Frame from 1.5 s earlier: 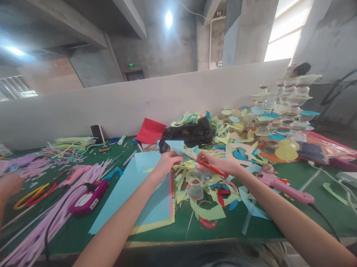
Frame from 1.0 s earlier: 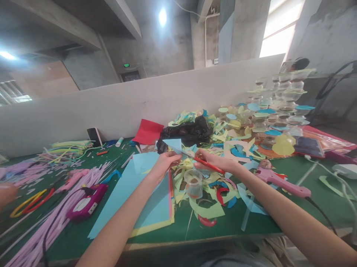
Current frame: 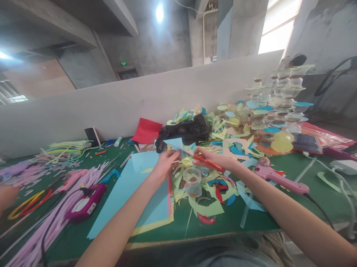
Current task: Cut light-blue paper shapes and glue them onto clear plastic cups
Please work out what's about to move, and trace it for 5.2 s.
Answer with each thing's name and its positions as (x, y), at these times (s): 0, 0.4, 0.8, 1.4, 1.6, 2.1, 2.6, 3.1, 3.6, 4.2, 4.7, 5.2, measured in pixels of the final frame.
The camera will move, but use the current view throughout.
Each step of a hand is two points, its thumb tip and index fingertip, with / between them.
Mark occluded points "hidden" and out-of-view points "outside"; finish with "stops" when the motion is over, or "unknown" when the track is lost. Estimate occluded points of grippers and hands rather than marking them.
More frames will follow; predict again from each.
light-blue paper piece: (175, 144) (176, 144) (177, 145) (179, 146) (179, 147) (180, 147) (181, 148) (183, 148) (183, 149) (182, 151) (179, 147) (180, 150)
red-handled scissors: (201, 159) (202, 160) (202, 159) (203, 160) (202, 159) (202, 159) (203, 159) (204, 160) (203, 159) (203, 158) (204, 164) (206, 167)
right hand: (192, 165)/(196, 160) (192, 165)/(196, 160) (193, 164)/(197, 160) (193, 164)/(198, 160) (193, 164)/(199, 161) (192, 164)/(197, 159) (192, 164)/(198, 160) (192, 166)/(197, 159) (191, 164)/(198, 158) (198, 160)/(203, 154) (201, 162)/(201, 156) (194, 154)/(189, 143)

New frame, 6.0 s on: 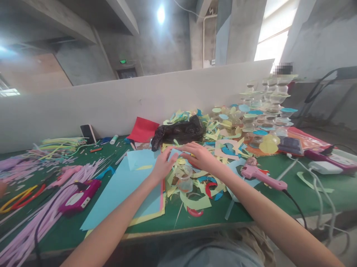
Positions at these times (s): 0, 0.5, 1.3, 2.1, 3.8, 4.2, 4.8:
light-blue paper piece: (174, 154) (175, 153) (180, 149) (177, 145) hidden hidden (171, 148)
pink hot glue gun: (258, 174) (258, 174) (258, 174) (258, 174) (255, 170) (258, 164) (247, 154)
left hand: (179, 153)/(179, 151) (178, 155)/(176, 151) (181, 158)/(176, 148) (171, 147)/(171, 152) unknown
right hand: (181, 155)/(175, 152) (184, 149)/(184, 156) (185, 147)/(189, 154) (183, 148)/(190, 155) (256, 172)/(263, 172) (261, 167)/(263, 171) (240, 163)/(244, 175)

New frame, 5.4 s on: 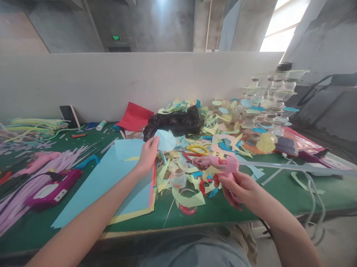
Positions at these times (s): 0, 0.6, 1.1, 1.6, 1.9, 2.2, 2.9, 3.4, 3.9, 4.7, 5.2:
pink hot glue gun: (223, 165) (222, 163) (221, 164) (222, 165) (222, 165) (223, 166) (203, 167) (204, 168) (205, 170) (213, 160) (205, 158)
right hand: (215, 175)/(219, 189) (212, 174)/(225, 192) (211, 176)/(221, 191) (212, 176)/(220, 191) (213, 176)/(222, 192) (215, 177)/(228, 195) (195, 179)/(208, 196) (195, 181)/(210, 198) (196, 182)/(213, 200) (204, 172)/(220, 193) (198, 169)/(211, 185)

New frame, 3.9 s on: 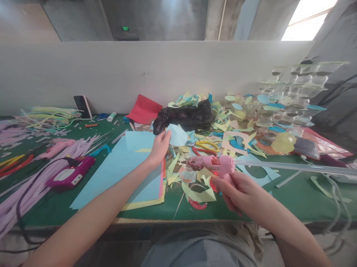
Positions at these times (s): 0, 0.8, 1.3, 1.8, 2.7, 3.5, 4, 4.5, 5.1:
light-blue paper piece: (177, 135) (177, 135) (177, 135) (177, 135) (177, 135) (177, 135) (177, 135) (177, 133) (189, 145)
pink hot glue gun: (219, 165) (228, 156) (219, 154) (219, 154) (232, 161) (238, 172) (240, 173) (264, 156) (263, 158)
left hand: (171, 131)/(168, 142) (172, 131)/(171, 141) (171, 131)/(169, 142) (171, 131)/(169, 142) (172, 131)/(169, 142) (172, 131)/(170, 142) (172, 131)/(170, 141) (170, 124)/(162, 137) (183, 130)/(172, 145)
right hand: (210, 177)/(227, 197) (219, 168)/(236, 190) (212, 164)/(224, 181) (211, 165)/(224, 182) (222, 174)/(239, 197) (229, 187)/(250, 209) (231, 188)/(253, 215) (258, 162)/(265, 167) (221, 141)/(218, 150)

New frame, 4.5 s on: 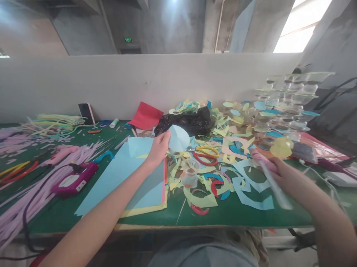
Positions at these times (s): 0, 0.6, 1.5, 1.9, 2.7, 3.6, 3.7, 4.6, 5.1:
light-blue paper piece: (178, 139) (191, 150) (191, 165) (191, 165) (184, 166) (183, 167) (183, 167) (180, 168) (181, 165)
pink hot glue gun: (263, 160) (263, 165) (262, 171) stops
left hand: (172, 131)/(165, 143) (185, 136)/(175, 151) (188, 153)/(171, 162) (187, 153)/(171, 163) (174, 144)/(171, 159) (170, 148)/(171, 151) (170, 148)/(170, 151) (167, 140)/(166, 155) (167, 141)/(166, 155)
right hand: (258, 166)/(265, 171) (221, 146)/(219, 155) (200, 156)/(211, 167) (200, 156)/(210, 167) (181, 194)/(179, 153) (179, 189)/(180, 150) (179, 190)/(179, 152) (177, 195)/(173, 158) (176, 188)/(176, 148)

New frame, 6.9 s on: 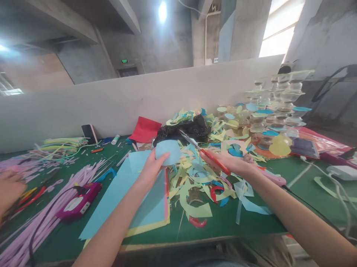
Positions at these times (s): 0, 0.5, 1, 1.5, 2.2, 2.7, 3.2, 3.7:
light-blue paper piece: (168, 152) (170, 152) (175, 153) (173, 153) (175, 154) (175, 154) (178, 158) (176, 158)
red-handled scissors: (206, 154) (205, 159) stops
left hand: (170, 152)/(169, 146) (172, 152)/(169, 144) (176, 154)/(173, 145) (174, 155)/(171, 145) (177, 157)/(177, 152) (176, 155)/(177, 152) (179, 159)/(181, 154) (178, 157)/(178, 156)
right hand: (202, 155)/(205, 163) (199, 166)/(202, 170) (201, 166)/(202, 169) (196, 165)/(207, 169) stops

